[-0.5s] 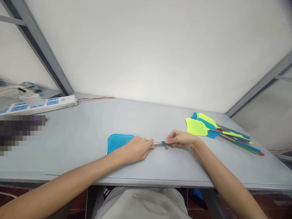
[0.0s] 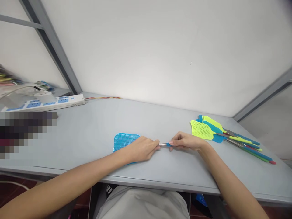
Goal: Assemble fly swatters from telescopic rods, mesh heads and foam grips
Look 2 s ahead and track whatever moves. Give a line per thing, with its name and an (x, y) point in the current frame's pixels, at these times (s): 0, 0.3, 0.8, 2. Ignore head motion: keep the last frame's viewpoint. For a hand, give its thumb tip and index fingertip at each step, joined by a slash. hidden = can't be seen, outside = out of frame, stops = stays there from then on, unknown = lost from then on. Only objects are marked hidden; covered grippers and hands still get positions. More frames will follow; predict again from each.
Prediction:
left hand: (159, 148)/(154, 149) (158, 143)/(152, 145) (157, 140)/(152, 143) (164, 149)/(156, 151)
right hand: (171, 143)/(171, 151) (172, 134)/(169, 141) (176, 124)/(171, 128) (179, 128)/(184, 133)

